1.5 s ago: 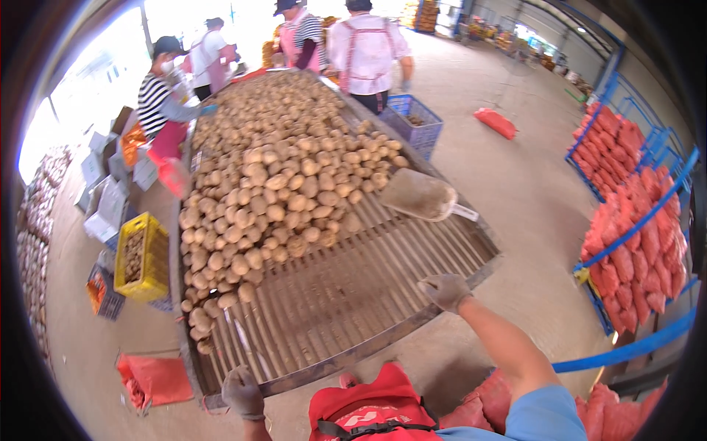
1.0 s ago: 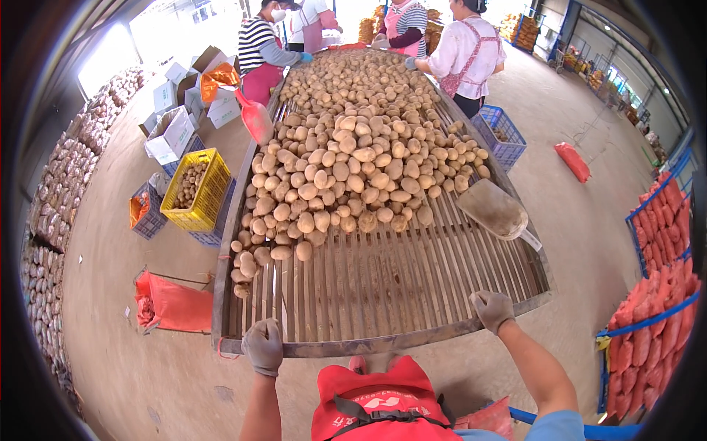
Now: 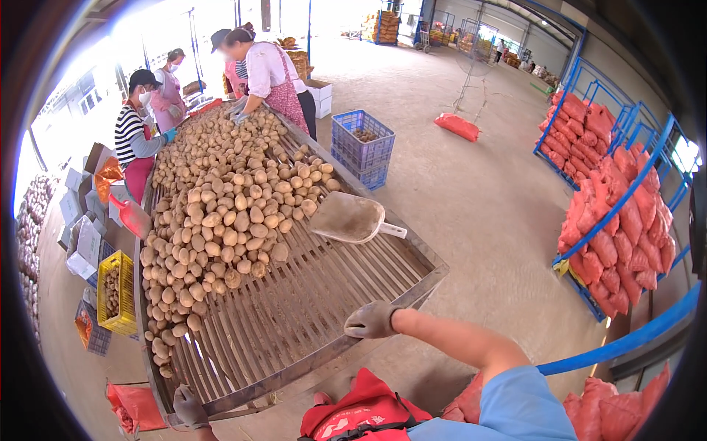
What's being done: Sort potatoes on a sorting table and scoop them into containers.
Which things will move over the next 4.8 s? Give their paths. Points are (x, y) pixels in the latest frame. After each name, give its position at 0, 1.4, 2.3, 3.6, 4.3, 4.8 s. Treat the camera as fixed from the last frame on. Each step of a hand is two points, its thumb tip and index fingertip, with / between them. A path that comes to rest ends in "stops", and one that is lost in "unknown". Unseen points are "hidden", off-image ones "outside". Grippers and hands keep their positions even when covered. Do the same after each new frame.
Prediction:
right hand: (349, 328)/(352, 327) (379, 284)/(383, 290) stops

